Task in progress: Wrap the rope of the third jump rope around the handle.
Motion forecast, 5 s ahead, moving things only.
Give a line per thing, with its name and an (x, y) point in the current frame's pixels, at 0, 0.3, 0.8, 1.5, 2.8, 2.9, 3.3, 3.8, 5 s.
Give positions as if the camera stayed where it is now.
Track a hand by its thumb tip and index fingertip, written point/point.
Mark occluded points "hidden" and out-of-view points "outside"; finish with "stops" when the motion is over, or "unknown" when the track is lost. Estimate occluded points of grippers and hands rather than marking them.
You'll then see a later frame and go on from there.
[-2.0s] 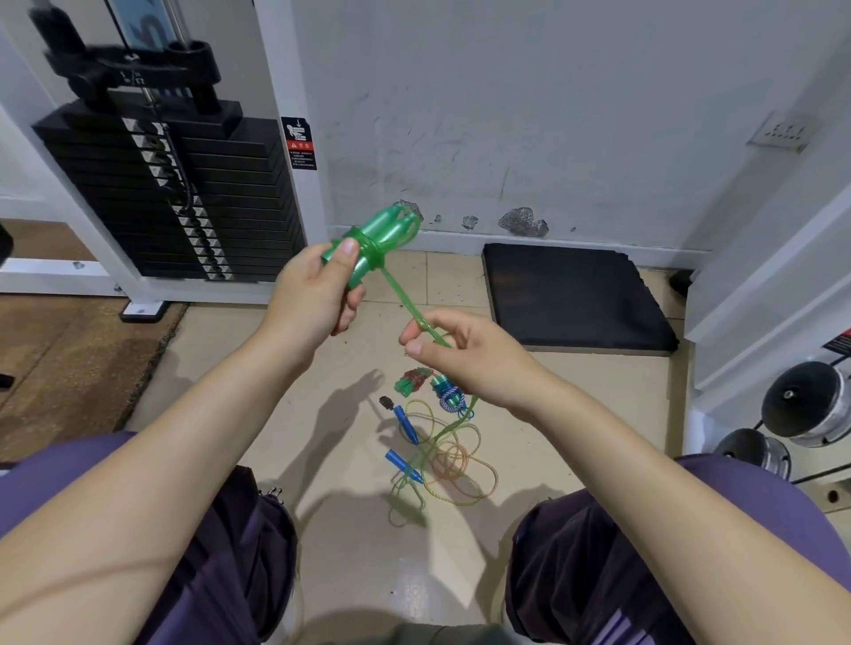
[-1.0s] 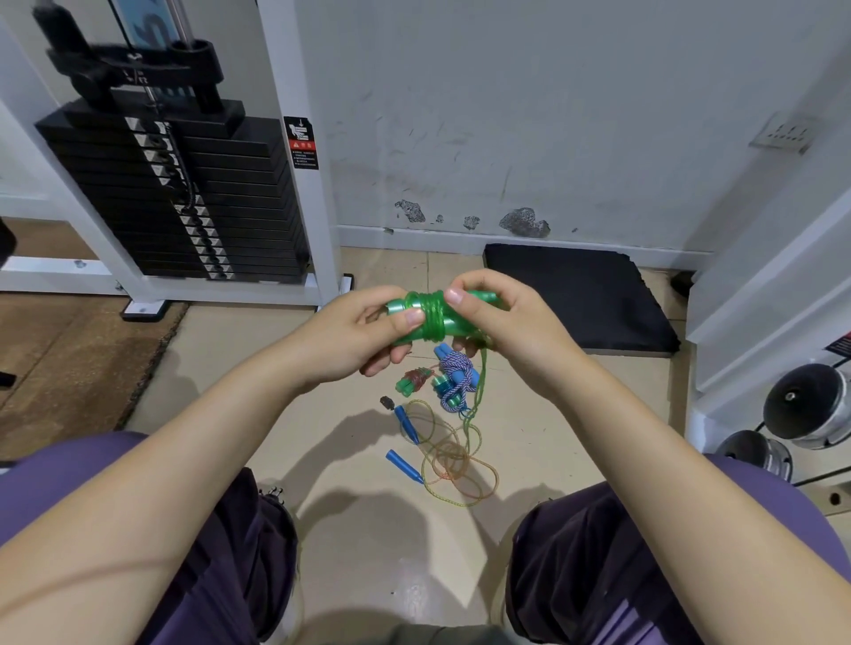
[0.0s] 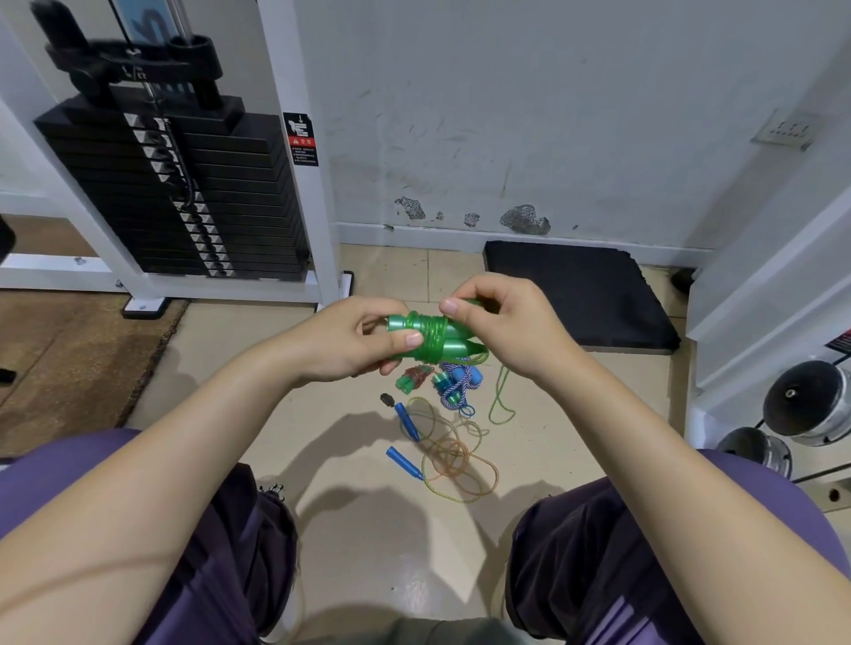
green jump rope: (431, 338) (435, 337) (401, 266) (379, 257) (423, 279) (404, 255) (417, 321) (441, 354) (435, 348)
left hand: (426, 335)/(405, 347) (428, 333)/(416, 348) (389, 271)/(399, 277) (364, 264)/(373, 276) (404, 290)/(417, 289) (387, 266)/(401, 274) (402, 321)/(395, 331) (423, 358)/(419, 363) (422, 347)/(414, 357)
right hand: (442, 303)/(448, 311) (446, 301)/(459, 307) (424, 324)/(415, 301) (415, 331)/(418, 367) (442, 289)/(428, 301) (427, 318)/(414, 310) (438, 299)/(443, 321) (434, 314)/(450, 318) (452, 314)/(459, 327)

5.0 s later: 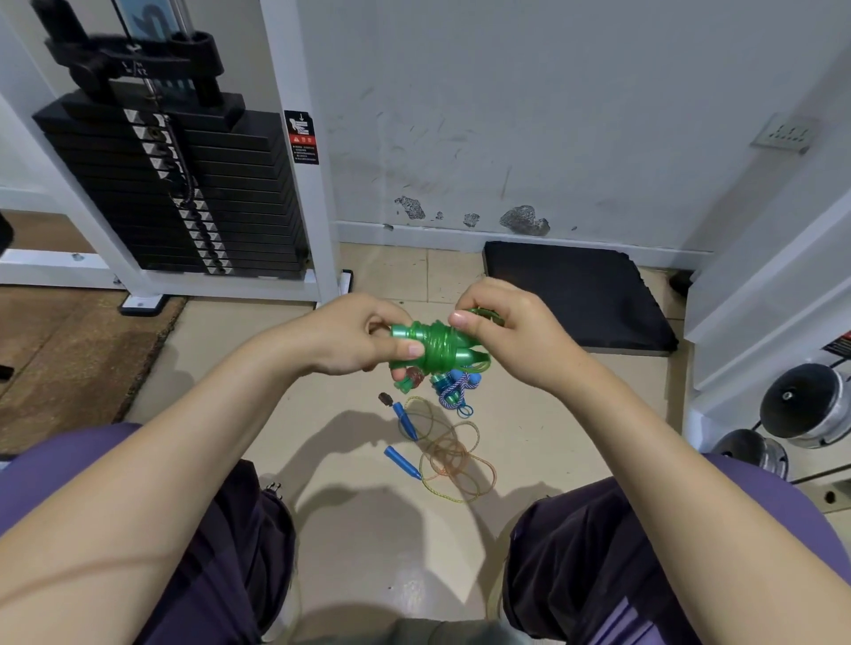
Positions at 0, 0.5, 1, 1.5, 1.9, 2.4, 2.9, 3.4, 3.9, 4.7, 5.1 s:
green jump rope: (435, 347) (427, 365) (428, 356) (401, 344) (400, 346) (409, 358) (415, 356) (420, 352) (415, 340) (409, 335) (408, 333)
left hand: (422, 347)/(414, 356) (435, 360)/(422, 369) (457, 344)/(436, 363) (423, 306)/(415, 343) (418, 313)/(408, 348) (423, 328)/(418, 356) (433, 329)/(448, 312) (434, 328)/(449, 334) (424, 311)/(433, 330) (417, 304)/(433, 324) (419, 294)/(419, 330)
right hand: (453, 313)/(459, 327) (427, 322)/(435, 333) (451, 315)/(461, 327) (466, 304)/(458, 328) (470, 314)/(463, 312) (461, 341)/(463, 346) (449, 349)/(449, 356) (448, 333)/(444, 353) (461, 334)/(448, 340) (452, 324)/(442, 327) (498, 281)/(493, 286)

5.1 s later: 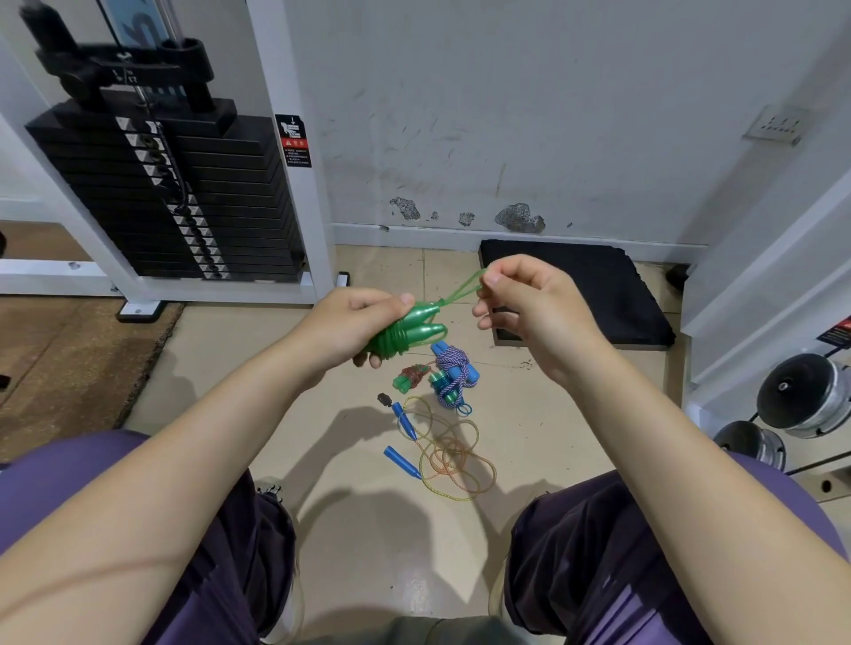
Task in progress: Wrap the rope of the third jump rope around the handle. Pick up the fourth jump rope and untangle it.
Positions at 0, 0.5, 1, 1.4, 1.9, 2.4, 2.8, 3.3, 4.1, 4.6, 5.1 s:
green jump rope: (402, 332) (401, 357) (397, 361) (406, 328) (402, 353) (401, 361) stops
orange-yellow jump rope with blue handles: (440, 453) (440, 453) (440, 453) (440, 453) (440, 453) (440, 453) (439, 453) (427, 428) (453, 369) (406, 408) (409, 353)
left hand: (410, 293)/(412, 329) (437, 336)/(422, 355) (428, 342)/(408, 359) (427, 333)/(415, 329) (409, 346)/(395, 347) (400, 375)/(392, 373) (421, 442)/(416, 424) (420, 417)/(415, 416) (410, 312)/(393, 272) (401, 315)/(397, 325) (441, 378)/(438, 348)
right hand: (488, 278)/(483, 284) (470, 279)/(499, 293) (491, 276)/(511, 295) (469, 301)/(486, 314) (445, 347)/(454, 350) (448, 366)/(460, 365) (462, 452)/(477, 450) (445, 412)/(446, 413) (459, 273)/(453, 256) (433, 362)/(440, 371) (437, 285)/(428, 291)

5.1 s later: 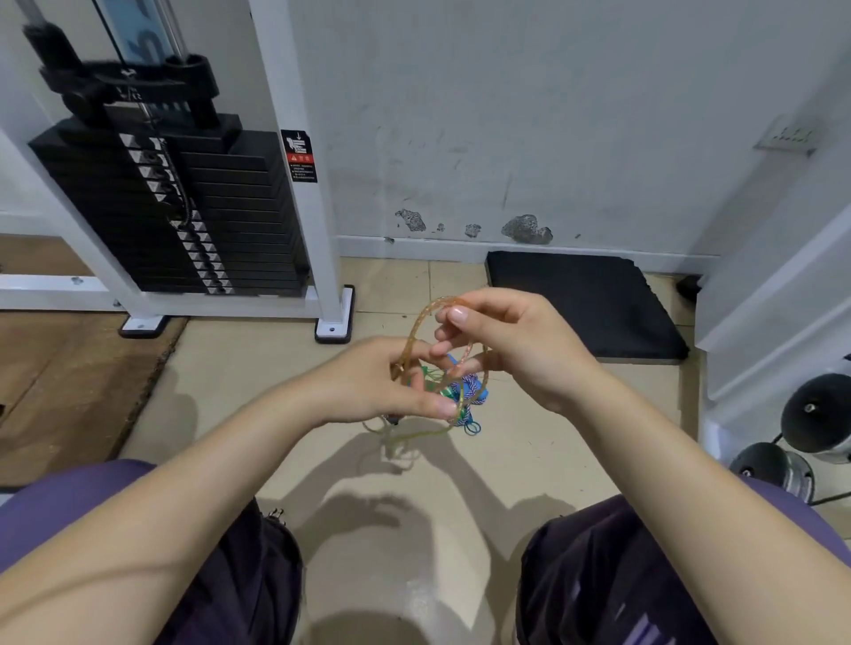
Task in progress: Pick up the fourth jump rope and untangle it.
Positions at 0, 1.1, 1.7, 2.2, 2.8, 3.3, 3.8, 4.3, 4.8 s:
orange-yellow jump rope with blue handles: (423, 386) (467, 373) (410, 430) (419, 401) (411, 416) (456, 412) (430, 425) (407, 430) (419, 429)
left hand: (458, 413)/(453, 380) (406, 367)/(372, 291) (417, 323)/(390, 346) (395, 334)/(401, 339) (406, 347)/(392, 314) (437, 373)/(442, 396) (441, 390)/(451, 403) (417, 328)/(433, 337) (422, 319)/(453, 328)
right hand: (453, 313)/(443, 319) (473, 368)/(476, 377) (458, 389)/(449, 383) (466, 348)/(462, 359) (456, 364)/(453, 372) (483, 304)/(480, 312) (474, 335)/(457, 316) (421, 412)/(422, 393) (409, 404)/(406, 384)

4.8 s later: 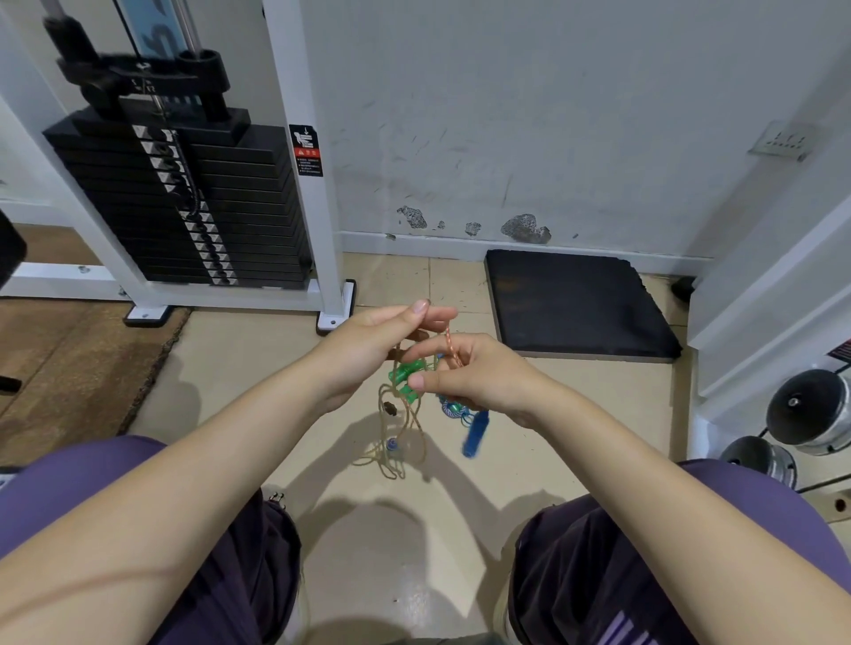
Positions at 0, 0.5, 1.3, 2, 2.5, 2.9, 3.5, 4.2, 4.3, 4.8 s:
orange-yellow jump rope with blue handles: (419, 406) (456, 408) (433, 396) (466, 357) (450, 364) (453, 385) (420, 384) (419, 412) (416, 411) (449, 416)
left hand: (424, 302)/(452, 312) (444, 388)/(454, 369) (418, 311)/(426, 322) (449, 355)/(430, 391) (411, 333)/(409, 343) (410, 322)/(407, 338) (449, 369)/(460, 330) (454, 382)/(460, 371) (450, 380)/(454, 373) (470, 419)/(459, 413)
right hand: (410, 383)/(406, 365) (457, 305)/(453, 312) (419, 384)/(441, 398) (485, 319)/(484, 320) (481, 339)/(481, 330) (473, 317)/(468, 331) (460, 333)/(452, 333) (454, 329)/(451, 340) (444, 348)/(448, 374) (440, 341)/(453, 363)

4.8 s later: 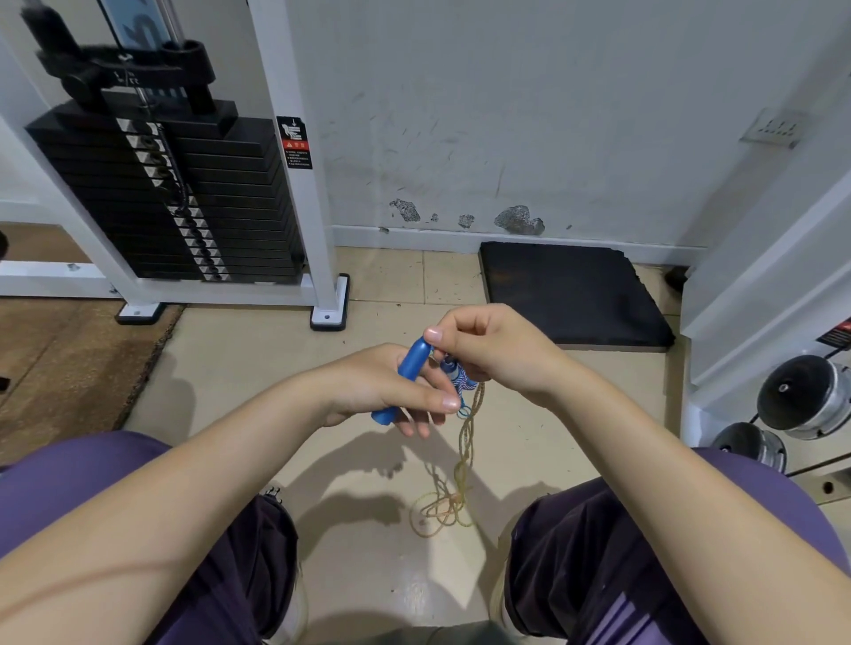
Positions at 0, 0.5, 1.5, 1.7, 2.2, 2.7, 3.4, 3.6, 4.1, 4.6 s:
orange-yellow jump rope with blue handles: (439, 406) (427, 338) (409, 334) (421, 349) (397, 421) (412, 375) (392, 436) (402, 425) (429, 423) (396, 408)
left hand: (460, 408)/(449, 403) (377, 272)/(366, 295) (384, 298)/(373, 305) (399, 337)/(369, 292) (406, 322)/(396, 341) (350, 266)/(338, 293) (423, 335)/(434, 363) (450, 375)/(450, 369) (469, 421)/(470, 423) (401, 284)/(418, 296)
right hand: (429, 331)/(442, 353) (449, 355)/(454, 362) (469, 301)/(470, 326) (458, 324)/(451, 338) (476, 282)/(489, 297) (493, 291)/(527, 327) (423, 323)/(420, 339) (431, 312)/(424, 328) (448, 294)/(441, 309) (409, 353)/(400, 347)

